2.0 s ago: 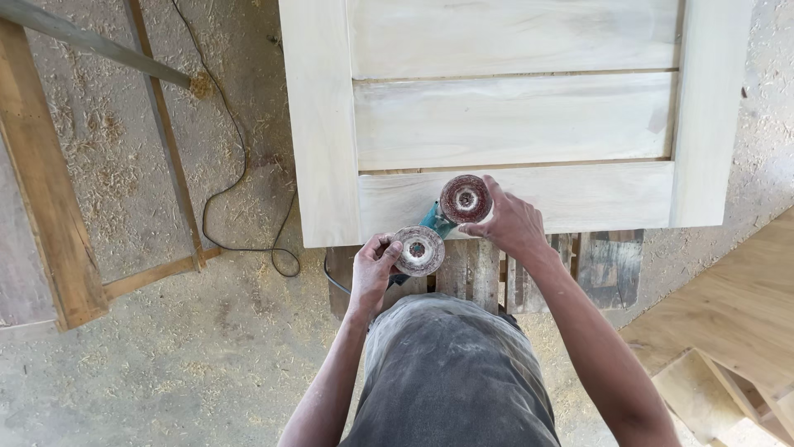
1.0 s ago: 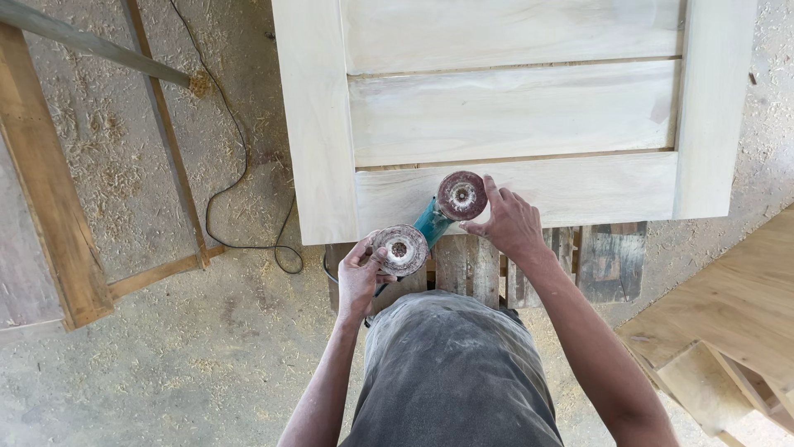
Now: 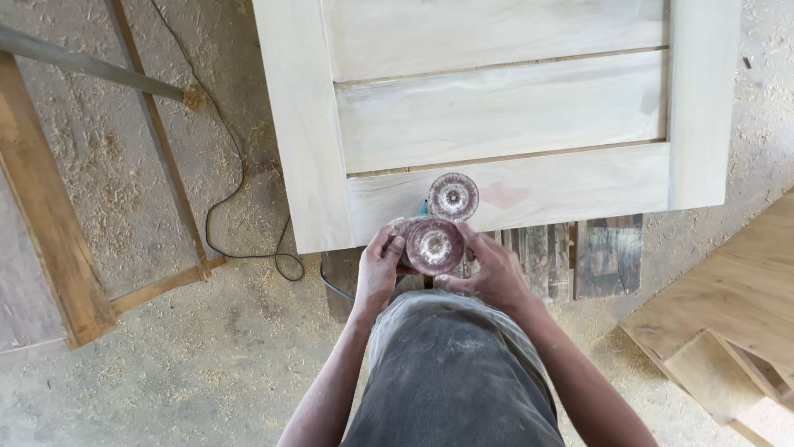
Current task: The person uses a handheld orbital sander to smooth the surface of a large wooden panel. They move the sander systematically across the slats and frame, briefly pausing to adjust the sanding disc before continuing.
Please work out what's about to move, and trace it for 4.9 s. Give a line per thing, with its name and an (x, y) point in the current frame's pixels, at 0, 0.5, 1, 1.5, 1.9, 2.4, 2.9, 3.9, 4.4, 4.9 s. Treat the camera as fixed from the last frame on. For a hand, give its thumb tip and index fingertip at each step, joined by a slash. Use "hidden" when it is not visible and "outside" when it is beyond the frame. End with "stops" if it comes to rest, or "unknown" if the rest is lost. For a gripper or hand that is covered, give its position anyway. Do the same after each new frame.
dark red sanding disc: (434, 246) (426, 258) (433, 255) (412, 254) (405, 246) (402, 243) (399, 242) hidden hidden hidden
dusty reddish-brown sanding disc: (453, 197) (453, 197) (453, 197) (453, 197) (453, 175) (450, 179) (447, 183) (448, 269) (459, 259) (480, 188)
left hand: (400, 235)/(405, 219) (409, 256)/(406, 231) (412, 249)/(410, 225) (391, 256)/(386, 230) (385, 253)/(379, 229) (382, 249)/(377, 226) (381, 248)/(377, 223) (418, 273)/(417, 239) (427, 268)/(423, 235) (452, 201)/(447, 173)
right hand: (445, 277)/(462, 217) (441, 290)/(453, 237) (463, 259)/(459, 273) (485, 187)/(485, 187) (479, 182)/(474, 186) (458, 214)/(492, 161) (452, 227)/(483, 166) (476, 273)/(466, 271) (485, 268)/(477, 262) (478, 206)/(491, 179)

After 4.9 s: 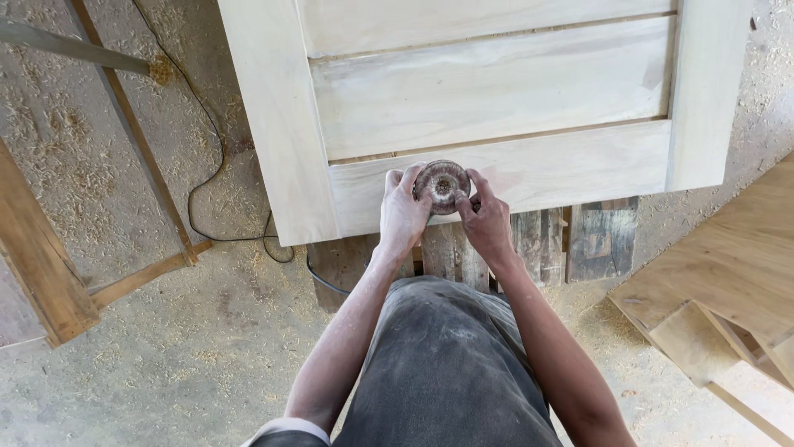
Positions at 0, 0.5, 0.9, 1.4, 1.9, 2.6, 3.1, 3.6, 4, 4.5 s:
teal corded sander: (424, 214) (424, 214) (424, 214) (397, 237) (367, 250) (359, 245) (363, 242) (372, 239) (353, 275) (305, 278)
dusty reddish-brown sanding disc: (442, 186) (438, 186) (443, 192) (428, 198) (403, 207) (407, 206) (408, 205) (422, 222) (388, 260) (356, 263)
left hand: (429, 190)/(422, 161) (432, 186)/(426, 157) (434, 192)/(428, 164) (412, 186)/(400, 169) (417, 231)/(404, 182) (424, 225)/(414, 176) (427, 224)/(413, 176) (414, 222)/(406, 193) (374, 264)/(364, 233) (343, 265)/(335, 233)
right hand: (457, 194)/(470, 164) (446, 188)/(445, 185) (441, 195)/(442, 178) (453, 204)/(450, 187) (427, 210)/(426, 189) (436, 201)/(440, 192) (450, 212)/(447, 171) (436, 231)/(455, 167) (398, 252)/(399, 231) (370, 256)/(371, 227)

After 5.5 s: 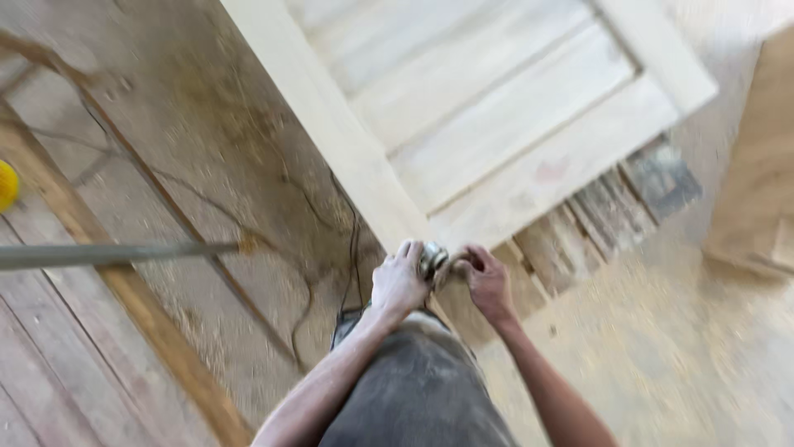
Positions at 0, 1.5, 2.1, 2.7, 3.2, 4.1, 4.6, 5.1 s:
teal corded sander: (409, 279) (462, 130) (384, 125) (450, 74) (376, 130) (507, 62) (402, 119) (442, 75)
left hand: (436, 275)/(421, 248) (411, 193)/(424, 166) (386, 128)/(387, 146) (454, 73)/(442, 97) (379, 128)/(375, 138) (512, 49)/(491, 80) (403, 118)/(398, 129) (446, 65)/(434, 86)
right hand: (449, 259)/(449, 251) (479, 113)/(465, 121) (377, 123)/(394, 118) (438, 79)/(461, 74) (384, 132)/(392, 127) (488, 73)/(516, 65) (409, 124)/(417, 119) (448, 84)/(459, 83)

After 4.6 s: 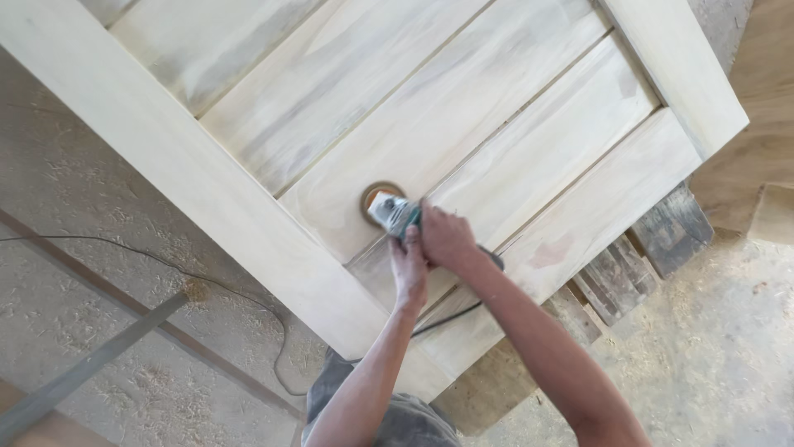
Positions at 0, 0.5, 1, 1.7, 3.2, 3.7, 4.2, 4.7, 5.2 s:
teal corded sander: (408, 222) (450, 145) (399, 191) (601, 60) (653, 107) (485, 197) (486, 199) (602, 106) (419, 234)
left hand: (411, 232)/(404, 225) (456, 148)/(441, 155) (402, 200)/(394, 192) (619, 48)/(573, 73) (672, 108)/(620, 118) (496, 225)/(476, 259) (517, 352)/(514, 350) (494, 349)/(495, 333) (408, 273)/(416, 265)
right hand: (418, 233)/(427, 218) (460, 157)/(473, 147) (408, 196)/(422, 187) (587, 72)/(615, 68) (633, 121)/(663, 116) (476, 219)/(503, 199) (476, 222)/(512, 187) (578, 107)/(605, 74) (416, 255)/(445, 217)

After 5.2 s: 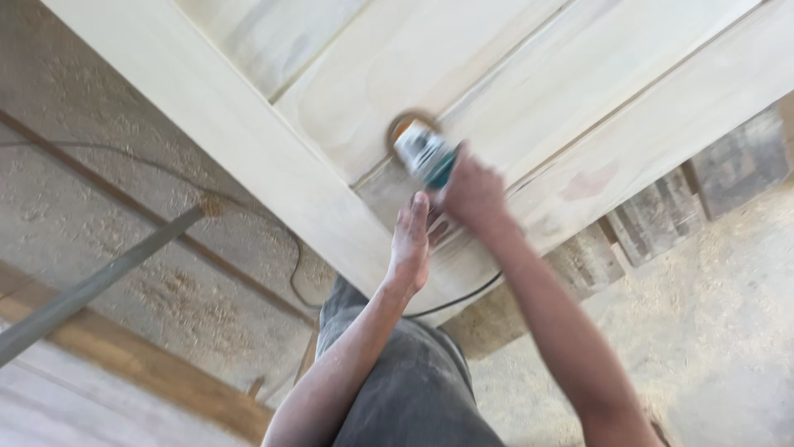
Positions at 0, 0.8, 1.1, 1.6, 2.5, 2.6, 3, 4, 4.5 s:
teal corded sander: (437, 165) (555, 115) (468, 181) (405, 200) (444, 255) (444, 255) (423, 227) (437, 196) (439, 227)
left hand: (419, 203)/(430, 199) (575, 117)/(529, 130) (476, 188)/(456, 191) (411, 206)/(406, 205) (454, 262)/(440, 257) (455, 262)/(439, 254) (435, 231)/(424, 226) (445, 203)/(431, 200) (452, 233)/(437, 226)
right hand: (430, 187)/(467, 149) (547, 127)/(574, 120) (469, 191)/(490, 179) (408, 211)/(427, 200) (440, 267)/(464, 253) (441, 267)/(464, 255) (439, 233)/(449, 224) (439, 205)/(458, 197) (453, 232)/(465, 224)

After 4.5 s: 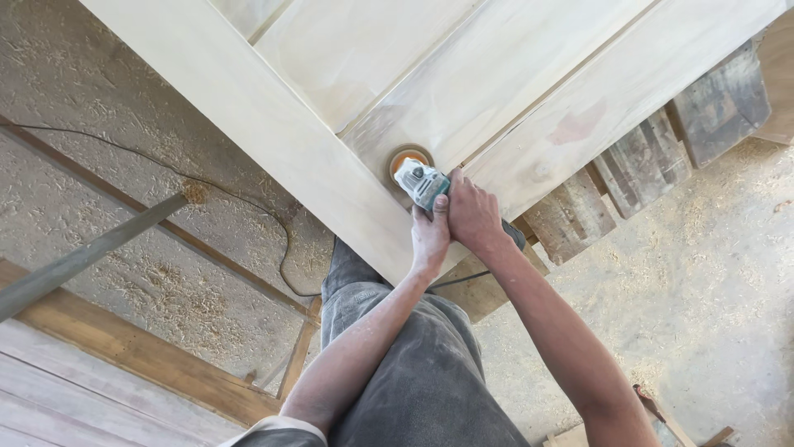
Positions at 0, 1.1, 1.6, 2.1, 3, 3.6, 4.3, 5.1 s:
teal corded sander: (431, 191) (493, 157) (701, 37) outside outside outside outside outside
left hand: (444, 194)/(429, 192) (508, 164)/(482, 171) (738, 39)/(651, 60) outside outside outside outside outside
right hand: (445, 194)/(457, 185) (496, 174)/(517, 163) (690, 59)/(715, 56) outside outside outside outside outside

